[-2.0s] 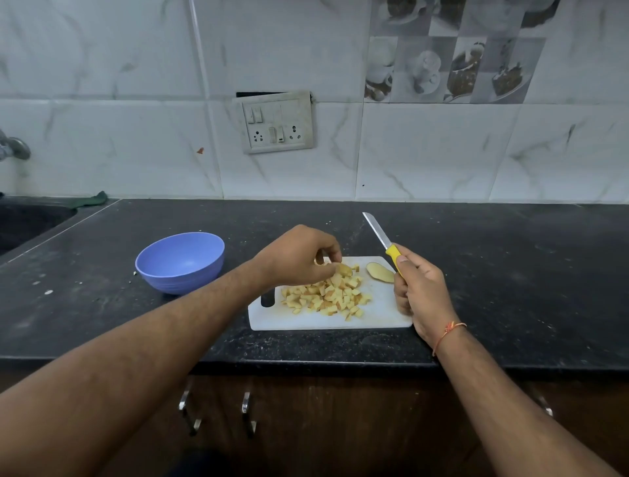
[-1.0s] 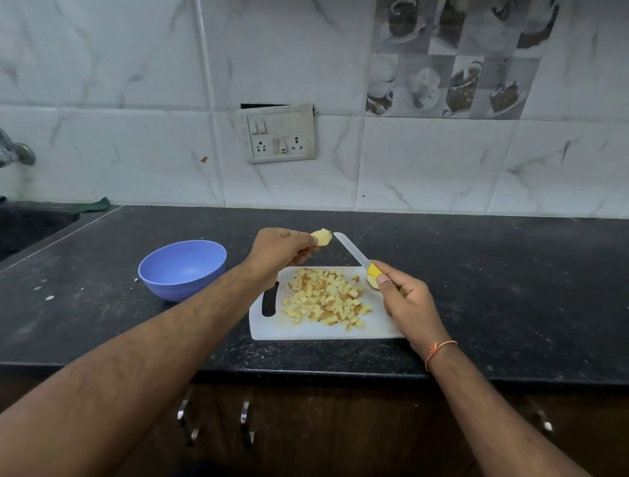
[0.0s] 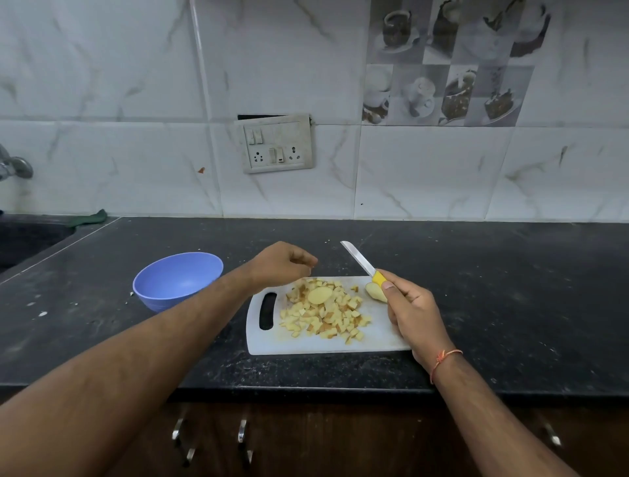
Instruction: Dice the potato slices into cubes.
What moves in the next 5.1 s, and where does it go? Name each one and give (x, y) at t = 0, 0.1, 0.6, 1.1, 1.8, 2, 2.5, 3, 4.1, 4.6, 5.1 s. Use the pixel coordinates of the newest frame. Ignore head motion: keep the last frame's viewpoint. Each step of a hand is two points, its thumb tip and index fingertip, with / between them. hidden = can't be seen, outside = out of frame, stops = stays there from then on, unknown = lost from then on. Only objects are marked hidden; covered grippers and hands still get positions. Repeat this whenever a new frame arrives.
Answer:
yellow-handled knife: (375, 275) (376, 275) (376, 274) (377, 274) (379, 273) (379, 273) (380, 273) (380, 272) (307, 345) (338, 332) (336, 334)
small round potato slice: (319, 295) (319, 295) (319, 295) (319, 295) (319, 295) (319, 295) (319, 295) (319, 295) (269, 278) (274, 283) (284, 324)
left hand: (310, 271)/(318, 263) (303, 278)/(318, 269) (319, 269)/(319, 277) (321, 268)/(321, 270) (329, 283)/(334, 276) (328, 280)/(332, 276) (331, 281)/(332, 278) (340, 266)/(329, 282) (259, 273)/(266, 278) (265, 275)/(274, 283) (279, 309)/(284, 311)
right hand: (388, 282)/(378, 268) (388, 282)/(378, 267) (389, 280)/(379, 266) (390, 281)/(380, 266) (391, 280)/(382, 266) (391, 280)/(382, 266) (392, 280)/(382, 266) (392, 279)/(383, 265) (317, 358)/(307, 328) (350, 345)/(342, 316) (346, 337)/(337, 316)

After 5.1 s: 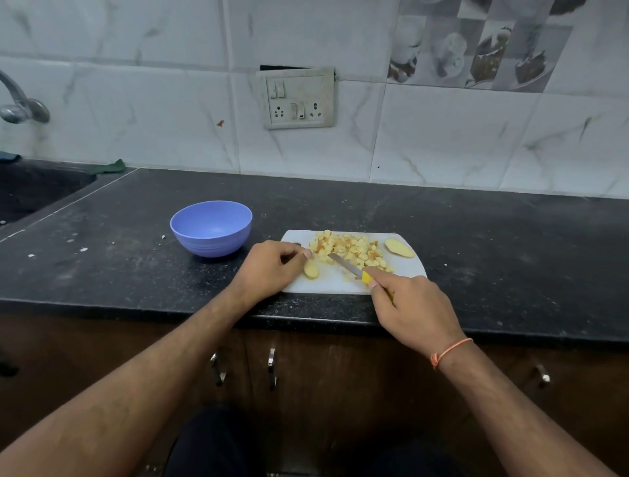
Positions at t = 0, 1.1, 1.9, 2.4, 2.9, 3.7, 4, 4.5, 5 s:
yellow-handled knife: (363, 275) (322, 270) (330, 280) (315, 274) (317, 285) (339, 288) (333, 297) (352, 292) (343, 285)
left hand: (307, 254)/(310, 257) (310, 277)/(306, 262) (309, 274)/(307, 261) (305, 276)/(304, 259) (307, 275)/(304, 259) (307, 263)/(308, 263) (305, 260)/(311, 258) (316, 272)/(323, 266) (313, 275)/(312, 262)
right hand: (373, 277)/(363, 261) (326, 280)/(323, 272) (335, 282)/(330, 278) (318, 278)/(314, 273) (321, 299)/(318, 270) (345, 291)/(340, 266) (338, 306)/(335, 276) (358, 298)/(352, 267) (348, 293)/(344, 263)

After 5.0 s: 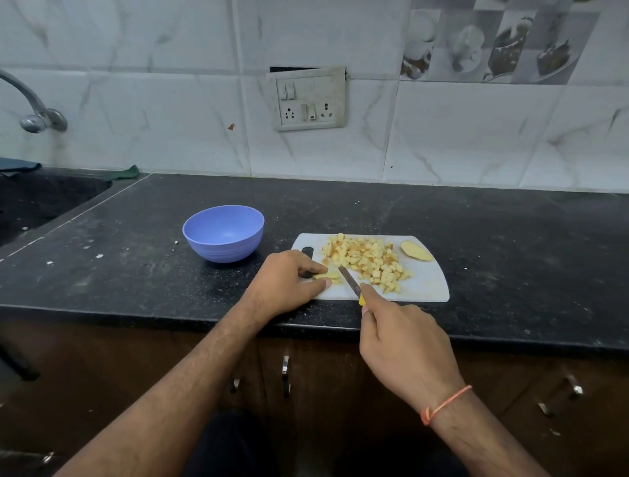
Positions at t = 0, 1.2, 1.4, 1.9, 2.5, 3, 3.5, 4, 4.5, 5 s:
yellow-handled knife: (359, 293) (353, 301) (353, 299) (336, 290) (344, 292) (330, 290) (372, 287) (399, 246) (410, 242) (437, 232)
left hand: (328, 281)/(326, 267) (329, 280)/(327, 272) (326, 278)/(329, 273) (321, 278)/(322, 273) (319, 282)/(321, 274) (318, 281)/(320, 275) (318, 280)/(320, 273) (324, 277)/(326, 272) (341, 261)/(341, 260) (361, 253)/(362, 249)
right hand: (364, 301)/(360, 270) (362, 327)/(363, 284) (354, 311)/(357, 273) (339, 311)/(341, 275) (347, 306)/(348, 268) (338, 319)/(338, 275) (381, 297)/(368, 266) (413, 257)/(403, 239) (423, 251)/(414, 235) (446, 241)/(438, 229)

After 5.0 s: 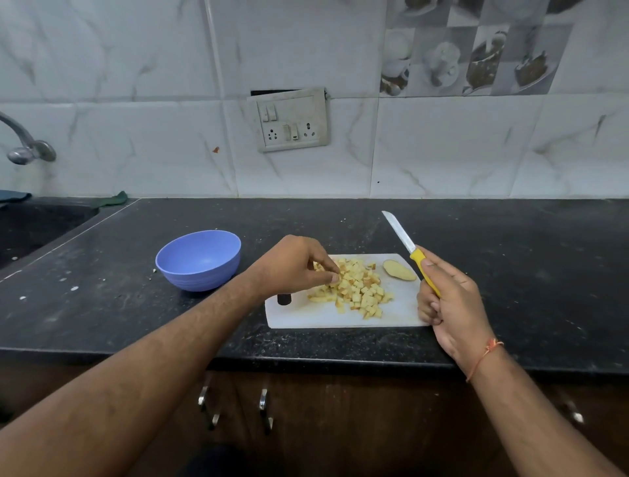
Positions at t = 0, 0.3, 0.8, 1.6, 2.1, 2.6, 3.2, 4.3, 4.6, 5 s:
yellow-handled knife: (415, 252) (414, 252) (423, 251) (398, 258) (339, 315) (379, 296) (374, 290) (389, 279) (391, 275) (372, 293)
large oval potato slice: (399, 270) (399, 270) (401, 270) (270, 249) (274, 256) (287, 260) (301, 291) (297, 293) (296, 295) (293, 302)
left hand: (338, 276)/(340, 271) (353, 254)/(360, 251) (387, 263)/(394, 252) (267, 254)/(276, 263) (271, 258)/(280, 260) (282, 260)/(287, 264) (289, 288)/(302, 277) (309, 306)/(299, 275) (308, 313)/(300, 278) (303, 323)/(296, 282)
right hand: (424, 262)/(416, 249) (424, 262)/(417, 248) (434, 261)/(417, 255) (409, 267)/(397, 256) (347, 321)/(339, 306) (387, 302)/(382, 287) (384, 292)/(380, 273) (407, 269)/(397, 264) (410, 268)/(400, 261) (387, 288)/(382, 287)

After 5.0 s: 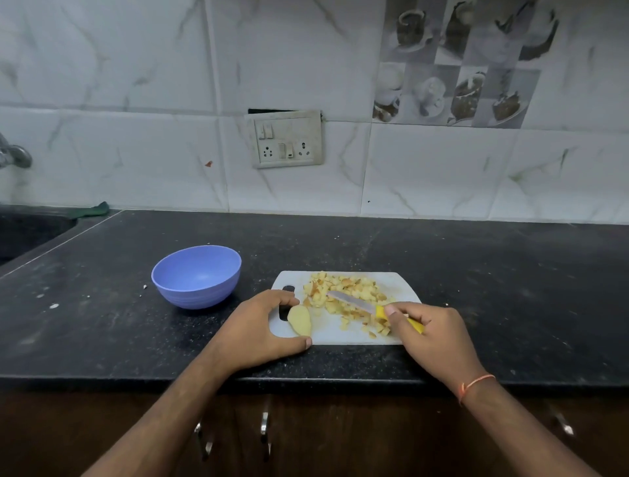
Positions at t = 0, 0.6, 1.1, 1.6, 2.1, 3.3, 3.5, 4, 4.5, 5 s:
yellow-handled knife: (377, 311) (363, 321) (356, 333) (358, 326) (356, 316) (318, 321) (308, 317) (313, 339) (323, 332) (301, 322)
left hand: (308, 342)/(299, 300) (311, 337)/(298, 309) (309, 335)/(292, 305) (309, 332)/(302, 296) (308, 335)/(302, 296) (304, 332)/(299, 306) (304, 331)/(300, 304) (306, 331)/(300, 304) (304, 328)/(299, 305) (295, 325)/(295, 302)
right hand: (392, 307)/(386, 305) (376, 318)/(373, 313) (371, 331)/(366, 327) (368, 334)/(368, 329) (368, 323)/(367, 310) (320, 324)/(318, 320) (312, 332)/(314, 330) (316, 355)/(317, 344) (323, 341)/(321, 322) (305, 338)/(305, 325)

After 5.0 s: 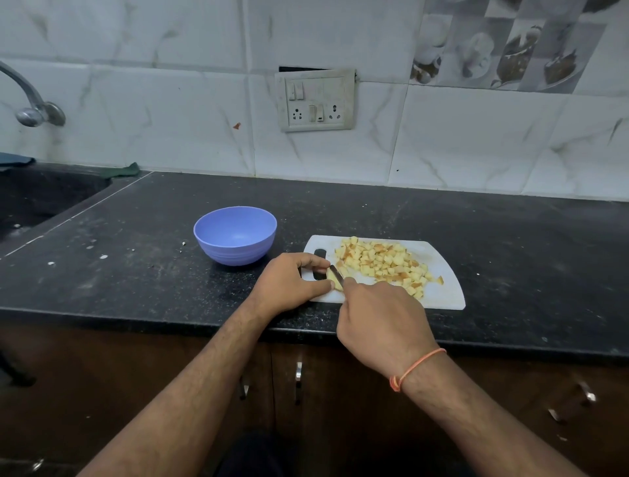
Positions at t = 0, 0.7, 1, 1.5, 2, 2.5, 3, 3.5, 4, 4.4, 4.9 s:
yellow-handled knife: (341, 280) (346, 282) (350, 277) (353, 281) (365, 292) (417, 299) (413, 302) (391, 297) (357, 288) (370, 308) (356, 293)
left hand: (329, 285)/(328, 264) (336, 283)/(351, 268) (335, 285)/(351, 272) (332, 285)/(347, 272) (333, 284)/(350, 274) (338, 280)/(356, 253) (343, 281)/(343, 264) (348, 293)/(343, 266) (342, 293)/(340, 274) (343, 292)/(339, 272) (337, 293)/(330, 277)
right hand: (346, 294)/(344, 283) (360, 289)/(347, 269) (366, 285)/(349, 264) (367, 283)/(353, 267) (383, 298)/(372, 288) (430, 301)/(411, 273) (423, 309)/(407, 282) (401, 304)/(392, 274) (362, 308)/(362, 272) (380, 328)/(376, 285) (359, 306)/(359, 271)

